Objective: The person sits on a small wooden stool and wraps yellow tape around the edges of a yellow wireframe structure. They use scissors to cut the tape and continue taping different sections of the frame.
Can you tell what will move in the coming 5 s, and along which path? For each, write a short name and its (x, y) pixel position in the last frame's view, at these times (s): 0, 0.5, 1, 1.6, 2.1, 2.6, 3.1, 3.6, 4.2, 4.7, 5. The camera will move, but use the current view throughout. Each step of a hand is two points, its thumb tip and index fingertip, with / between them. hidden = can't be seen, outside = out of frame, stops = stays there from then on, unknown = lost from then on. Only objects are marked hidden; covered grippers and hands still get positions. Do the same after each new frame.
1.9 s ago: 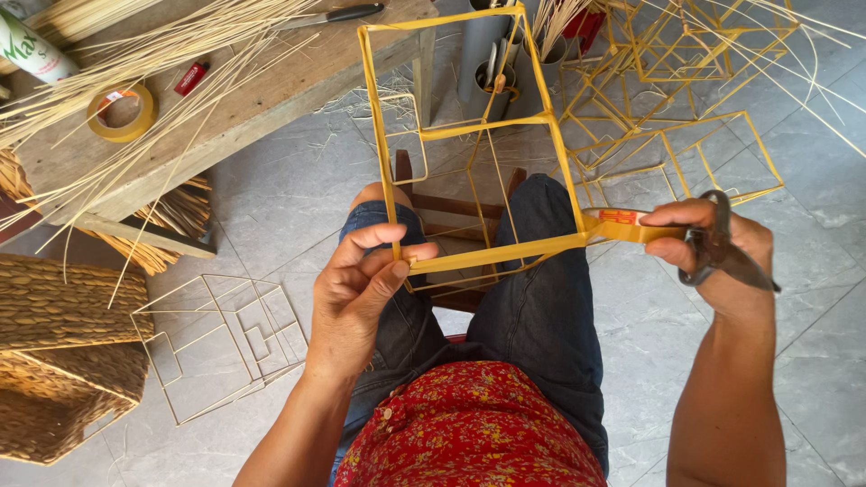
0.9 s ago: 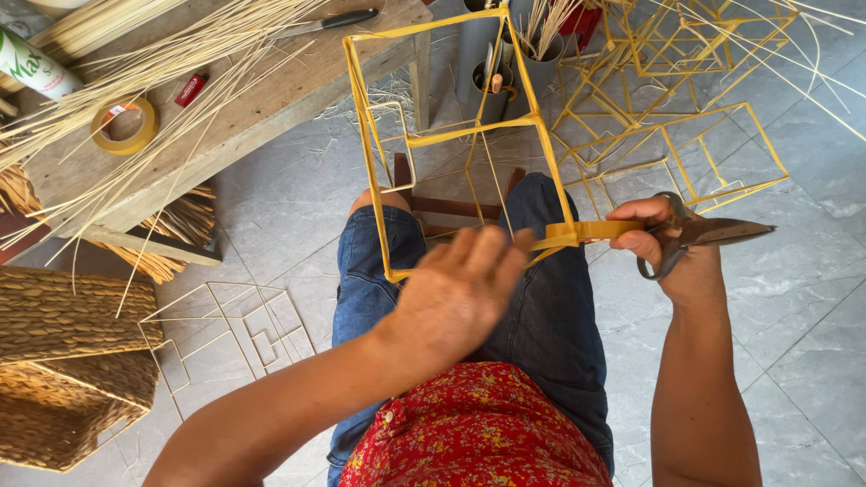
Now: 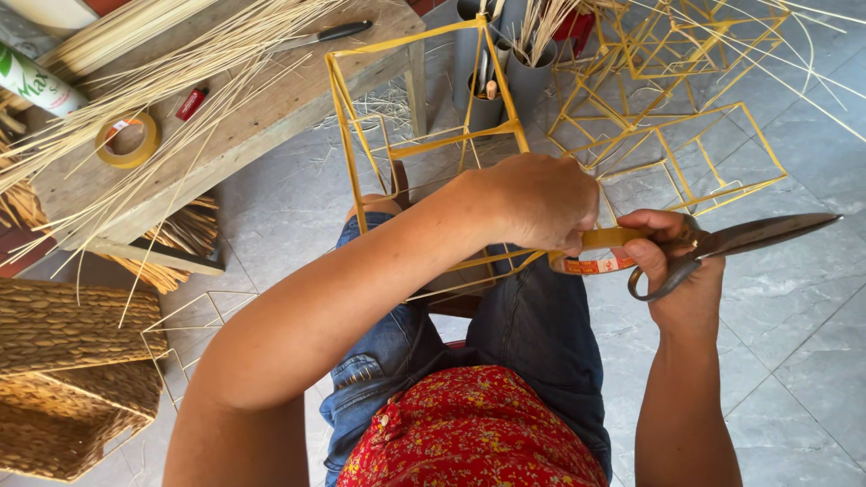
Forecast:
yellow wire box frame: (440, 160) (431, 156) (431, 160) (426, 161) (436, 152) (423, 157) (454, 144) (448, 164) (429, 159) (441, 166) (448, 183)
yellow tape roll: (598, 250) (625, 221) (634, 229) (657, 186) (352, 66) (280, 236) (370, 253) (351, 187) (343, 192) (324, 158) (335, 174)
large metal scissors: (710, 243) (655, 338) (575, 322) (573, 291) (635, 280) (603, 261) (556, 234) (596, 92) (607, 177) (651, 214) (638, 191)
left hand: (574, 250)/(583, 233) (575, 246)/(588, 229) (578, 252)/(589, 232) (613, 218)/(619, 197) (381, 171)/(361, 149) (309, 279)/(301, 265) (394, 276)/(389, 275) (372, 215)/(371, 199) (349, 202)/(348, 192) (343, 160)/(348, 156) (348, 177)/(350, 170)
right hand: (626, 241)/(633, 220) (594, 351)/(605, 336) (541, 342)/(552, 346) (552, 303)/(549, 329) (563, 242)/(561, 230) (543, 241)/(524, 239) (510, 235)/(504, 234) (536, 117)/(533, 116) (549, 201)/(544, 181) (571, 243)/(562, 209) (559, 219)/(549, 192)

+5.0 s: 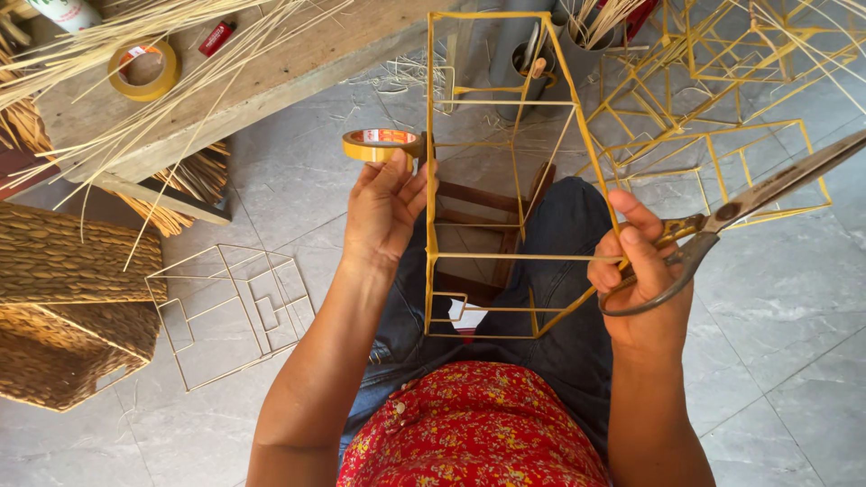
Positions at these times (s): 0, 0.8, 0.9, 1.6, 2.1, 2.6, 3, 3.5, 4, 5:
yellow wire box frame: (511, 176) (505, 186) (505, 186) (503, 187) (499, 177) (507, 179) (526, 181) (531, 180) (540, 190) (533, 183)
yellow tape roll: (382, 145) (356, 251) (393, 279) (535, 280) (540, 245) (545, 247) (714, 261) (668, 242) (648, 250) (632, 249)
large metal scissors: (724, 216) (694, 278) (732, 279) (679, 247) (684, 208) (675, 196) (863, 266) (777, 214) (755, 224) (742, 221)
left hand: (396, 151)/(398, 142) (371, 324)/(365, 293) (386, 357)/(388, 324) (407, 255)/(412, 214) (427, 209)/(418, 195) (453, 211)/(473, 201) (448, 217)/(464, 211) (456, 221)/(457, 185) (496, 221)/(493, 214) (475, 230)/(467, 218)
right hand: (626, 233)/(618, 201) (674, 310)/(705, 304) (705, 309)/(729, 312) (596, 296)/(580, 262) (595, 253)/(593, 230) (604, 251)/(598, 225) (786, 262)/(782, 237) (710, 243)/(719, 228) (696, 254)/(695, 240) (684, 251)/(679, 237)

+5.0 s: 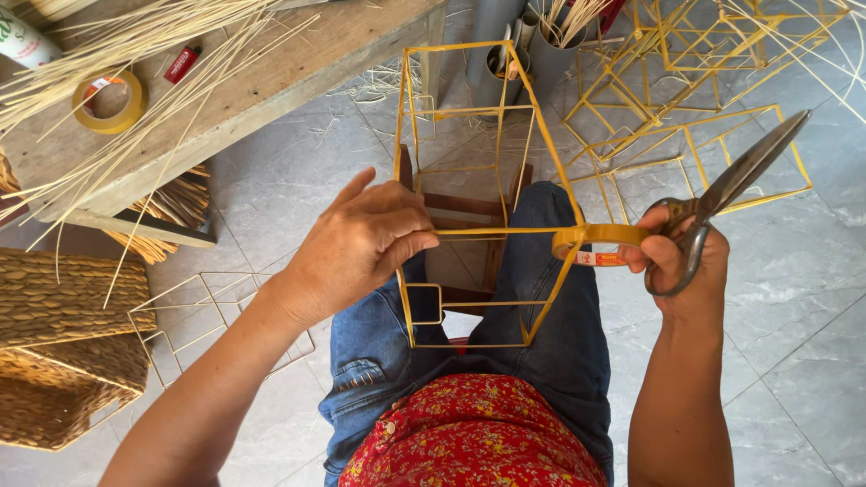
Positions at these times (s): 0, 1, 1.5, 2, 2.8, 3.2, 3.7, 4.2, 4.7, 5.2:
yellow wire box frame: (484, 193) (487, 195) (491, 192) (484, 189) (476, 194) (476, 194) (477, 195) (485, 191) (464, 207) (477, 216)
yellow tape roll: (602, 245) (615, 245) (640, 248) (669, 225) (694, 149) (451, 66) (299, 220) (327, 246) (324, 248) (314, 273)
large metal scissors: (705, 208) (727, 228) (719, 284) (586, 328) (590, 286) (671, 236) (616, 224) (590, 285) (654, 268) (664, 231)
left hand: (435, 244)/(426, 232) (620, 231)/(625, 207) (612, 258)/(625, 240) (614, 244)/(631, 222) (662, 187)/(663, 167) (456, 159)/(432, 154) (321, 267)/(310, 261) (339, 284)/(332, 280) (336, 289)/(330, 282) (323, 333)/(316, 310)
right hand: (652, 244)/(648, 228) (660, 253)/(672, 224) (651, 286)/(685, 260) (558, 349)/(568, 340) (560, 307)/(563, 317) (606, 236)/(620, 227) (564, 223)/(563, 209) (546, 277)/(543, 258) (569, 276)/(557, 260) (606, 244)/(598, 222)

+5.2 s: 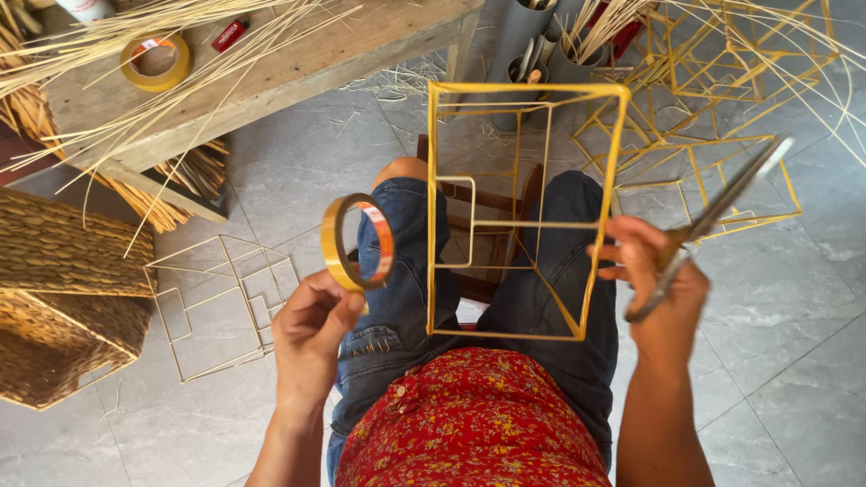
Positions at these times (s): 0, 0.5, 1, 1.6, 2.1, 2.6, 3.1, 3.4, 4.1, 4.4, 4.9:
yellow wire box frame: (521, 203) (509, 190) (514, 197) (522, 206) (512, 208) (515, 201) (518, 213) (499, 211) (493, 208) (485, 210) (482, 203)
yellow tape roll: (357, 243) (554, 298) (539, 242) (555, 244) (657, 242) (628, 237) (620, 245) (613, 242) (645, 240) (638, 233) (661, 225)
large metal scissors: (690, 234) (702, 285) (672, 240) (693, 213) (803, 217) (732, 217) (722, 224) (723, 229) (756, 244) (738, 259) (585, 311)
left hand: (360, 301)/(354, 280) (485, 302)/(499, 265) (449, 203)/(459, 185) (476, 224)/(475, 206) (476, 225)/(468, 215) (499, 245)/(535, 202) (578, 237)/(578, 225) (563, 239)/(553, 232) (614, 224)/(630, 219) (614, 217)/(615, 215) (604, 227)/(623, 221)
right hand: (634, 242)/(627, 223) (612, 311)/(582, 261) (589, 252)/(571, 217) (627, 250)/(583, 211) (706, 232)/(705, 204) (661, 229)/(658, 203) (655, 233)/(647, 211) (655, 235)/(649, 212) (674, 237)/(679, 213) (663, 260)/(703, 222) (561, 335)/(556, 333)

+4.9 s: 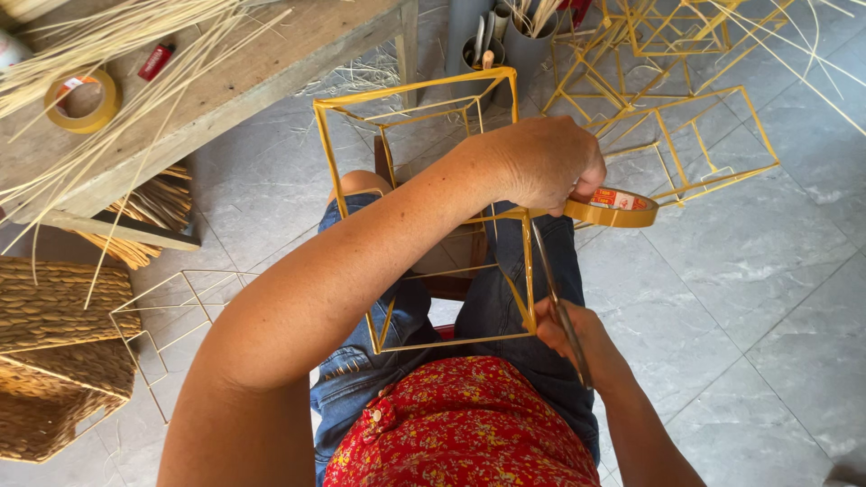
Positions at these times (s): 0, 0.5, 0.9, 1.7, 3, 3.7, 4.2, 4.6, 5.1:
yellow wire box frame: (429, 207) (429, 211) (429, 210) (437, 208) (444, 147) (432, 139) (432, 139) (427, 140) (448, 133)
yellow tape roll: (610, 207) (606, 212) (607, 206) (359, 93) (306, 246) (386, 352) (484, 329) (463, 301) (473, 285)
large metal scissors: (558, 298) (555, 281) (555, 280) (580, 220) (618, 199) (730, 289) (628, 349) (596, 329) (619, 293)
left hand: (555, 216)/(573, 207) (550, 217)/(571, 207) (559, 217)/(573, 207) (381, 178)/(366, 174) (327, 292)/(320, 285) (354, 415)/(352, 395) (392, 332)/(380, 300) (350, 285)/(327, 271) (394, 283)/(370, 269)
right hand: (534, 326)/(533, 323) (534, 300)/(531, 307) (538, 295)/(535, 314) (529, 210)/(535, 192) (549, 223)/(539, 199) (630, 300)/(604, 244) (547, 348)/(524, 311) (502, 317)/(493, 286) (528, 294)/(513, 264)

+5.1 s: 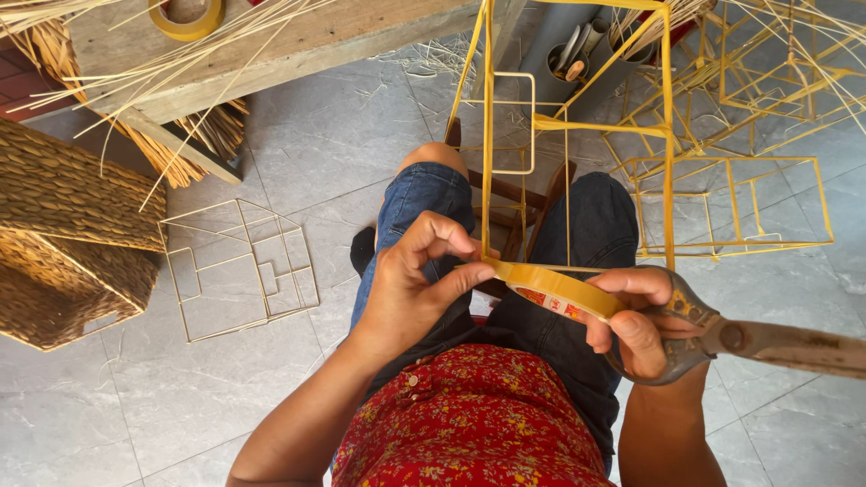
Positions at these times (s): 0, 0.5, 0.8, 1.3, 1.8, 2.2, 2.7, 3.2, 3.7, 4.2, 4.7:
yellow wire box frame: (571, 138) (568, 144) (562, 149) (570, 152) (572, 154) (565, 156) (556, 146) (548, 147) (547, 150) (544, 148) (551, 160)
yellow tape roll: (562, 294) (723, 316) (706, 289) (678, 284) (675, 286) (677, 288) (698, 289) (713, 286) (721, 287) (759, 242) (661, 68)
large metal scissors: (728, 338) outside (834, 347) (784, 319) (777, 313) (782, 312) (813, 320) (703, 382) (624, 350) (631, 330) (693, 353)
left hand: (484, 272)/(465, 253) (473, 266)/(460, 251) (474, 270)/(478, 231) (515, 295)/(557, 258) (585, 304)/(609, 266) (642, 302)/(628, 295) (691, 293)/(709, 270) (657, 286)/(671, 272) (660, 291)/(674, 275) (718, 266)/(718, 254) (618, 169)/(621, 154)
right hand: (624, 317)/(608, 284) (759, 342)/(771, 301) (734, 316)/(749, 295) (699, 297)/(714, 279) (695, 296)/(706, 279) (702, 296)/(710, 281) (721, 300)/(735, 284) (638, 379)/(653, 360) (594, 359)/(587, 363) (608, 332)/(591, 349) (644, 289)/(652, 279)

